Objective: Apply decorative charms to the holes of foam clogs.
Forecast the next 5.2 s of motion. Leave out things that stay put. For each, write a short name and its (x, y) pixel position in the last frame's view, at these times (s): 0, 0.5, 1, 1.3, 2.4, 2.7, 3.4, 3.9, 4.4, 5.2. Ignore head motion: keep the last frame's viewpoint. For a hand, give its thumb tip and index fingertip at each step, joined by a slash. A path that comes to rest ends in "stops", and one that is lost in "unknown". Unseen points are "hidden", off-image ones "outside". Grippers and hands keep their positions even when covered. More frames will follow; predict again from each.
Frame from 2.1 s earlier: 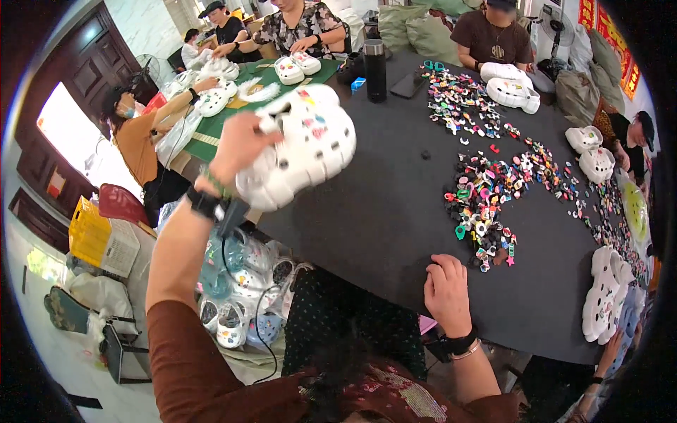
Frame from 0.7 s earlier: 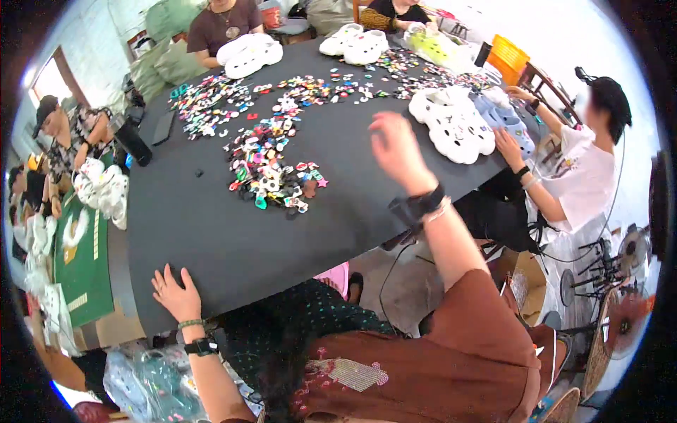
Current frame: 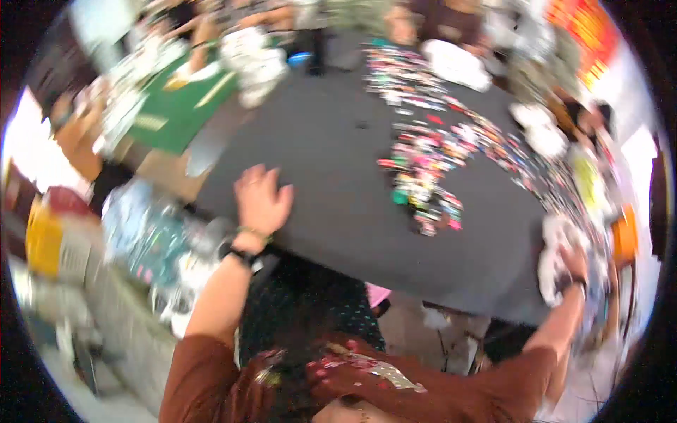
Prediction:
white clog with red charms: (553, 259) (545, 244) (525, 232) (406, 194) (281, 223) stops
white clog with purple bow charm: (573, 245) (570, 231) (552, 197) (444, 119) (287, 158) stops
left hand: (277, 191)/(264, 173) (281, 190)/(265, 173) (282, 190)/(268, 174) (277, 196)/(267, 178) (289, 222)/(278, 212) (304, 201)/(304, 204) (296, 208)/(299, 204) (298, 205)/(295, 207) stops
right hand: (552, 245)/(567, 236) (536, 201)/(547, 184) (540, 236)/(555, 209) (457, 223)/(469, 177) (340, 246)/(347, 208) (336, 247)/(344, 210) (327, 238)/(345, 216) (332, 222)/(346, 212) (331, 214)/(340, 213) (333, 207)/(343, 212)

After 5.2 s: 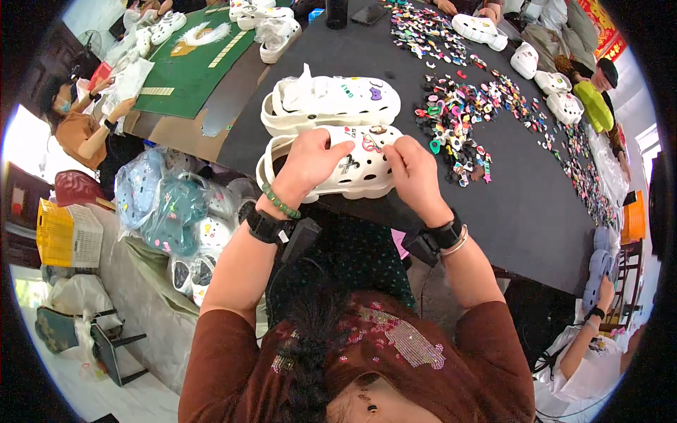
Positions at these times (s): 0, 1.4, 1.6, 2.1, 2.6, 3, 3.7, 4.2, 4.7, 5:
dark cross-shaped charm: (349, 164) (347, 159) (348, 157) (347, 162) (351, 150) (350, 146) (447, 110) hidden hidden hidden
left hand: (347, 146)/(338, 151) (345, 141)/(347, 143) (345, 142)/(345, 145) (346, 142)/(345, 143) (349, 139)/(344, 143) (353, 137)/(347, 143) (328, 111)/(342, 120) (330, 127)/(337, 140) stops
right hand: (385, 150)/(394, 156) (348, 162)/(357, 155) (351, 158)/(360, 158) (349, 167)/(359, 165) (353, 149)/(367, 159) (352, 150)/(363, 154) (445, 113)/(444, 126) (449, 126)/(462, 109) (373, 139)/(370, 125) (369, 121)/(368, 121)

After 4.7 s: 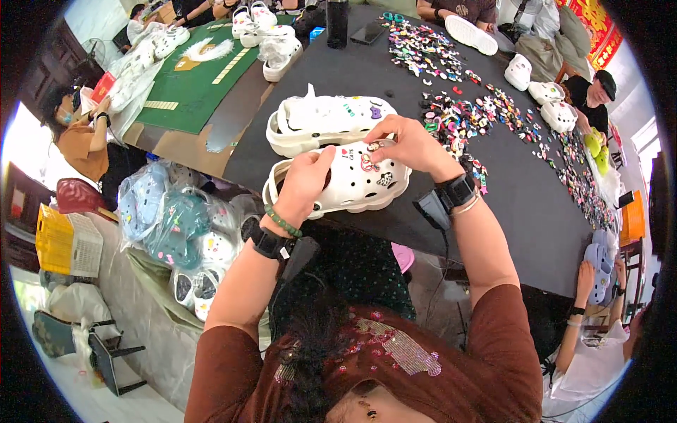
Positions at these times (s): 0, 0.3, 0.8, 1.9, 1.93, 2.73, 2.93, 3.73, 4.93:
white clog with red charms: (338, 180) (336, 180) (337, 178) (341, 163) stops
white clog with purple bow charm: (332, 123) (332, 123) (332, 123) (337, 113) (337, 113) (351, 96) (349, 95) (346, 98) (343, 100)
small brown charm: (373, 146) (369, 141) (416, 122) hidden hidden hidden hidden hidden hidden
small black charm: hidden hidden hidden hidden hidden (356, 91) (356, 91) (371, 96) (370, 95)
left hand: (331, 147)/(342, 163) (330, 143)/(339, 161) (335, 144)/(337, 165) (334, 97)/(320, 111) (338, 97)/(321, 110) (360, 122)/(340, 127) (358, 122)/(341, 125) (364, 128)/(354, 127) (365, 129)/(356, 128)
right hand: (373, 157)/(369, 143) (369, 140)/(367, 139) (416, 117)/(415, 116) (371, 174)/(368, 137) (370, 175)/(368, 137) (384, 156)/(393, 136) (395, 114)/(406, 88) (374, 104)/(376, 87) (372, 107)/(376, 90)

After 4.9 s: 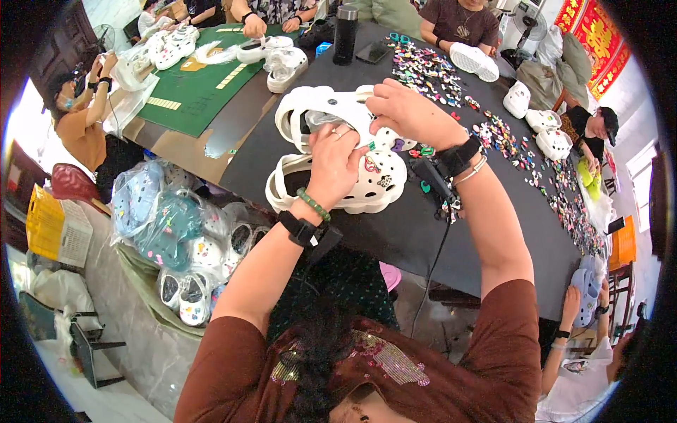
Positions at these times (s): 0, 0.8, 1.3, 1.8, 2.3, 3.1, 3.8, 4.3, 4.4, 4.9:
small black charm: (373, 116) (398, 92) hidden hidden hidden hidden hidden hidden hidden hidden
green lettered charm: (368, 142) (368, 142) (368, 142) (363, 135) (357, 134) (358, 127) (353, 129) (370, 108) hidden hidden
left hand: (365, 149)/(357, 147) (363, 149)/(356, 145) (351, 134)/(343, 139) (351, 134)/(342, 141) (349, 131)/(340, 140) stops
right hand: (374, 128)/(379, 112) (399, 83)/(407, 98) (442, 134)/(453, 130) (358, 148)/(368, 128) (354, 144)/(364, 126) (360, 130)/(367, 125) (361, 134)/(367, 128) (374, 110)/(382, 119) (377, 118)/(385, 121) (378, 140)/(366, 126)

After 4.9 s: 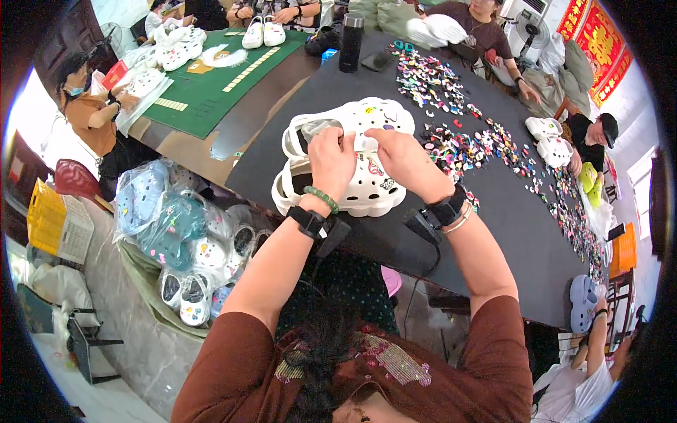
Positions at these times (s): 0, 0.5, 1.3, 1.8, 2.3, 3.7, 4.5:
white clog with purple bow charm: (349, 127) (346, 128) (333, 133) (333, 134) (332, 134) (336, 133) (337, 131)
small white rectangular charm: (362, 142) (359, 142) (352, 143) hidden hidden hidden (489, 228)
left hand: (353, 136)/(344, 140) (351, 137)/(342, 143) (344, 137)/(335, 142) (335, 128)/(325, 132) (326, 137)/(328, 130) (304, 147)/(308, 130) (286, 163)/(294, 135)
right hand: (381, 145)/(370, 131) (374, 149)/(362, 136) (368, 146)/(353, 142) (374, 138)/(356, 133) (367, 146)/(351, 141) (471, 187)/(466, 167) (461, 240)/(464, 229)

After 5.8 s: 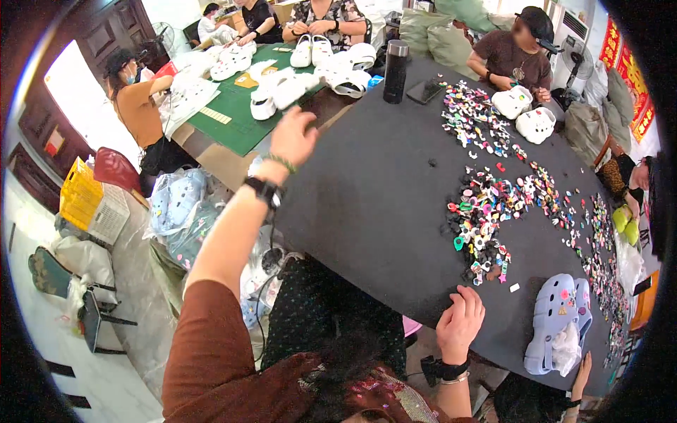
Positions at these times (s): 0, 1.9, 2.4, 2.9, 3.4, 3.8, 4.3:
light blue clog: (551, 321) (545, 313) (507, 265) (355, 224) (355, 230) (356, 222) (348, 188)
light blue clog: (581, 315) (575, 311) (551, 259) (419, 223) (420, 239) (412, 238) (376, 242)
crumpled clear plastic bag: (566, 348) (559, 332) (529, 293) (362, 252) (379, 257) (369, 242) (302, 194)
left hand: (314, 133)/(311, 117) (340, 213)/(335, 194) (344, 212)/(340, 193) (327, 244)/(324, 212) (384, 301)/(379, 246) (362, 285)/(380, 264) (276, 209)/(288, 205)
right hand: (454, 308)/(455, 296) (564, 318)/(569, 321) (542, 265)/(546, 270) (372, 226)/(390, 226) (426, 310)/(438, 273) (401, 300)/(416, 280) (325, 301)/(327, 280)

